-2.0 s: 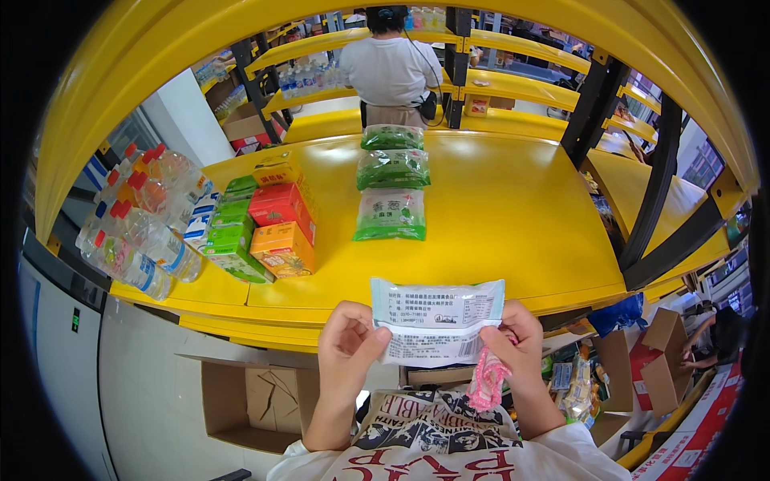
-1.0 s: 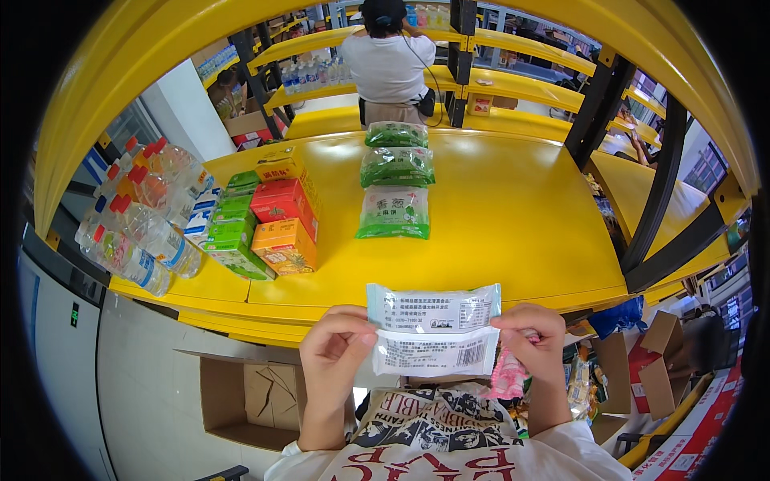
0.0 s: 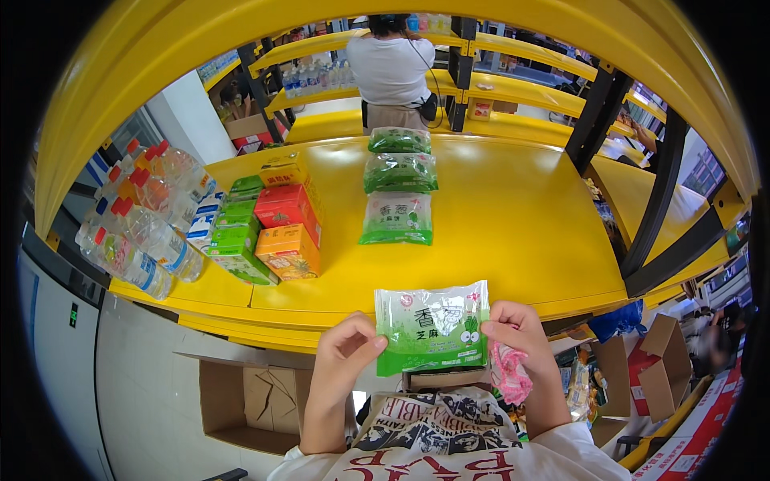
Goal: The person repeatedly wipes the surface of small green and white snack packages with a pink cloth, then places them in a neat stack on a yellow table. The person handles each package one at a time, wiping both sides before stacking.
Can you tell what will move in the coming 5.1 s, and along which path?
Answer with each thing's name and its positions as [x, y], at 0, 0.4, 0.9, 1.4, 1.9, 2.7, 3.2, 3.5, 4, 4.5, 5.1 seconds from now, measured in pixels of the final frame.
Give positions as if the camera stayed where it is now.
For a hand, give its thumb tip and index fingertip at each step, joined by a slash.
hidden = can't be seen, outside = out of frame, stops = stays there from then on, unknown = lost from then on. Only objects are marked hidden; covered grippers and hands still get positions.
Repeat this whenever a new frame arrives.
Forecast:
pink and white cloth: [509, 370] [514, 369] [519, 359] [501, 313] [457, 245] [456, 362] [461, 359] [476, 370] [554, 301] [444, 311] [478, 310]
green and white snack package: [432, 328] [435, 332] [454, 360] [426, 259] [400, 210] stops
green and white snack package: hidden hidden hidden hidden hidden hidden [439, 345] [435, 352] [438, 365] [409, 372] [434, 340]
left hand: [385, 343]/[376, 347] [390, 352]/[379, 355] [433, 410]/[421, 407] [374, 269]/[363, 276] [360, 212]/[348, 209] [435, 348]/[436, 340] [434, 357]/[440, 340] [438, 349]/[439, 334] [414, 356]/[444, 340] [369, 345]/[412, 309] [365, 326]/[429, 297]
right hand: [483, 327]/[489, 334] [488, 326]/[493, 332] [485, 320]/[491, 329] [474, 261]/[482, 272] [438, 206]/[446, 210] [446, 338]/[446, 326] [444, 350]/[451, 345] [459, 349]/[460, 342] [534, 335]/[562, 294] [447, 369]/[427, 342] [471, 342]/[468, 305]

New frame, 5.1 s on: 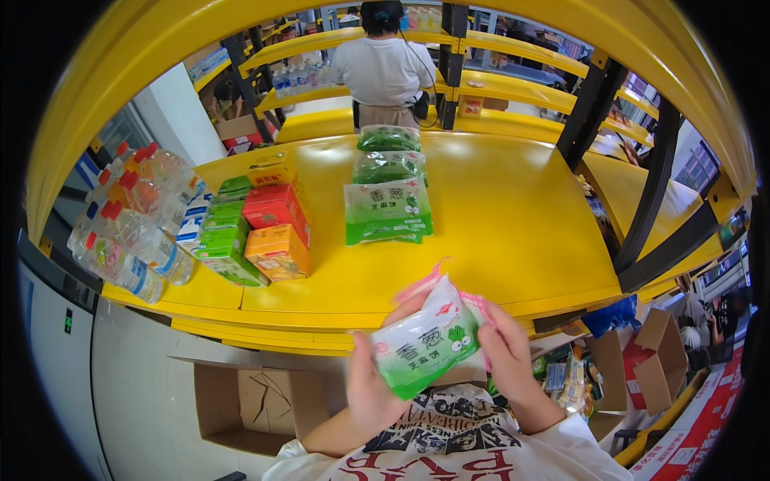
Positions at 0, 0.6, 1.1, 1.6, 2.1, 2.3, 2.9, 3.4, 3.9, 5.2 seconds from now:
pink and white cloth: [472, 308] [386, 375] [395, 336] [436, 417] [480, 385] [490, 373] [489, 371] [502, 372] [494, 361] [504, 366]
green and white snack package: [427, 339] [420, 336] [376, 388] [356, 349] [421, 332] [424, 332] [412, 333] stops
left hand: [356, 326]/[422, 296] [368, 312]/[425, 280] [366, 310]/[408, 274] [306, 322]/[335, 251] [380, 353]/[357, 298] [377, 355]/[358, 318] [367, 353]/[346, 347] [355, 364]/[349, 353] [366, 349]/[358, 344] [354, 333]/[361, 329]
right hand: [466, 340]/[461, 303] [393, 435]/[373, 399] [401, 415]/[383, 358] [439, 410]/[421, 407] [468, 343]/[468, 338] [477, 336]/[481, 329] [483, 338]/[479, 329] [488, 340]/[482, 333] [470, 322]/[474, 324] [475, 322]/[472, 333]

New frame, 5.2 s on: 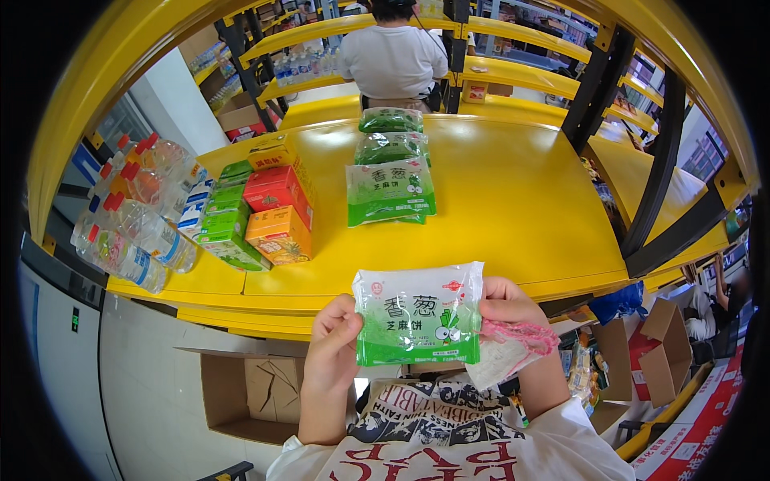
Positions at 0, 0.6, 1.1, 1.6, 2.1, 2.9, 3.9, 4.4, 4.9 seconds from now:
pink and white cloth: [508, 349] [442, 285] [455, 353] [438, 329] [448, 350] [503, 375] [452, 380] [472, 359] [530, 361]
green and white snack package: [419, 315] [390, 250] stops
green and white snack package: hidden hidden hidden hidden [426, 323] [449, 367] [466, 344] [468, 331] [480, 366]
left hand: [354, 315]/[362, 311] [350, 255]/[345, 252] [440, 319]/[442, 312] [428, 327]/[422, 318] [435, 346]/[414, 320] [441, 363]/[438, 357] [421, 349]/[453, 323] [425, 352]/[461, 318] [425, 364]/[452, 314]
right hand: [477, 302]/[474, 314] [430, 249]/[441, 252] [448, 314]/[447, 305] [443, 308]/[435, 287] [440, 332]/[427, 305] [482, 357]/[472, 350] [444, 403]/[425, 390] [462, 393]/[446, 373] [488, 376]/[498, 357]

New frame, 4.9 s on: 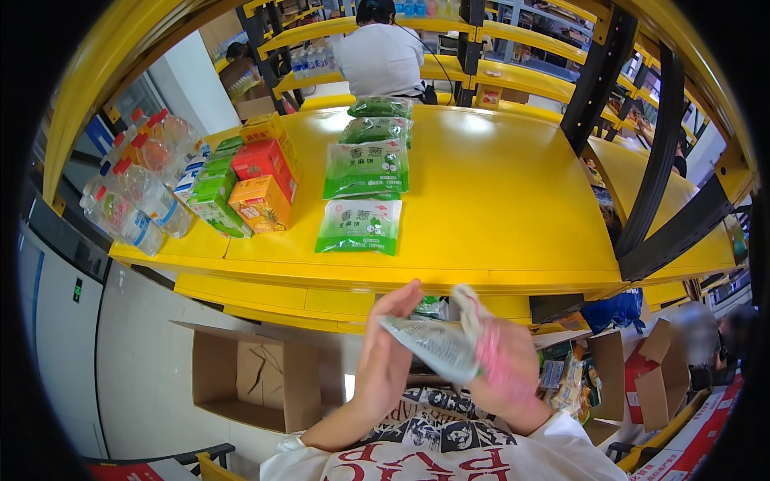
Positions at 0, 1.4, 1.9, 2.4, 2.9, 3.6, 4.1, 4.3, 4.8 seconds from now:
pink and white cloth: [491, 349] [506, 367] [499, 352] [502, 363] [516, 360] [505, 351] [506, 356] [483, 324] [427, 254]
green and white snack package: [433, 346] [399, 361] [439, 326] [441, 334] [444, 336] [433, 318] [429, 321] [427, 323] [370, 208]
left hand: [368, 331]/[410, 289] [389, 310]/[442, 286] [394, 332]/[411, 308] [402, 357]/[379, 351] [391, 364]/[389, 346] [385, 339]/[380, 338] [376, 334]/[372, 335] [375, 336]/[369, 337] [324, 222]/[314, 220]
right hand: [445, 360]/[453, 338] [489, 355]/[476, 336] [489, 322]/[492, 320] [498, 330]/[504, 319] [506, 337]/[502, 327] [484, 319]/[487, 314] [484, 327]/[485, 322] unknown

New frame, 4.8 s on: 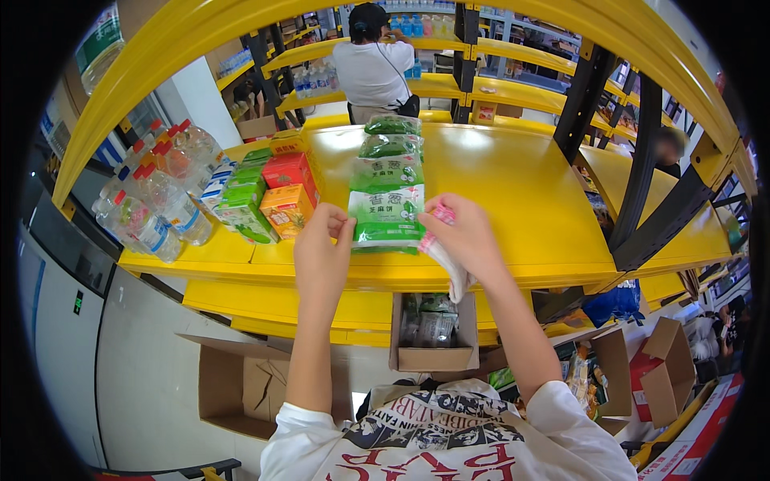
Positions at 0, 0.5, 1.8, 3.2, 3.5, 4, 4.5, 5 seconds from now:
pink and white cloth: [444, 253] [475, 371] [498, 395] [443, 373] [441, 359] [454, 364] [412, 358] [409, 350]
green and white snack package: hidden hidden [433, 332] [436, 318] [431, 316] [428, 336] [393, 321] [393, 315]
left hand: [352, 226]/[343, 224] [432, 355]/[426, 345] [427, 389]/[424, 374] [431, 325]/[429, 312] [425, 320]/[427, 316] [420, 325]/[437, 325] [372, 316]/[420, 311] [358, 320]/[404, 309]
right hand: [427, 220]/[432, 217] [453, 346]/[450, 332] [452, 396]/[454, 390] [443, 338]/[449, 324] [436, 332]/[445, 325] [457, 358]/[462, 326] [395, 389]/[393, 369] [379, 389]/[368, 362]

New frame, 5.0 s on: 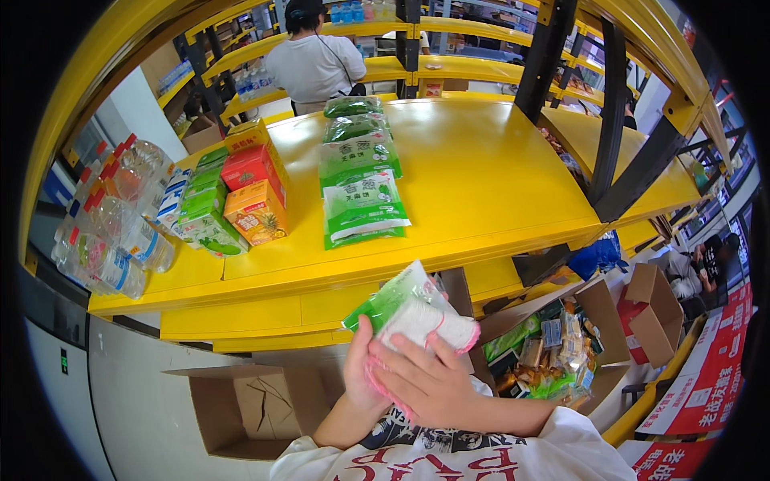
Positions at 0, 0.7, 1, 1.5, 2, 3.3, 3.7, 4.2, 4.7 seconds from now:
pink and white cloth: [421, 340] [458, 353] [412, 357] [412, 332] [478, 344] [503, 332] [515, 321] [507, 315] [520, 321]
green and white snack package: [395, 307] [406, 348] [391, 341] [377, 347] [382, 343] [436, 307] [443, 306] [444, 304] [461, 317]
left hand: [357, 319]/[403, 298] [352, 321]/[395, 275] [357, 312]/[405, 263] [352, 324]/[384, 253] [314, 313]/[352, 242] [386, 328]/[367, 314] [389, 325]/[383, 306] [399, 307]/[399, 311] [422, 334]/[420, 328]
right hand: [398, 389]/[380, 363] [433, 374]/[440, 358] [398, 397]/[380, 385] [403, 382]/[390, 355] [477, 336]/[476, 313] [488, 310]/[493, 299] [497, 315]/[492, 302] [489, 286]/[486, 284] [500, 293]/[493, 285]

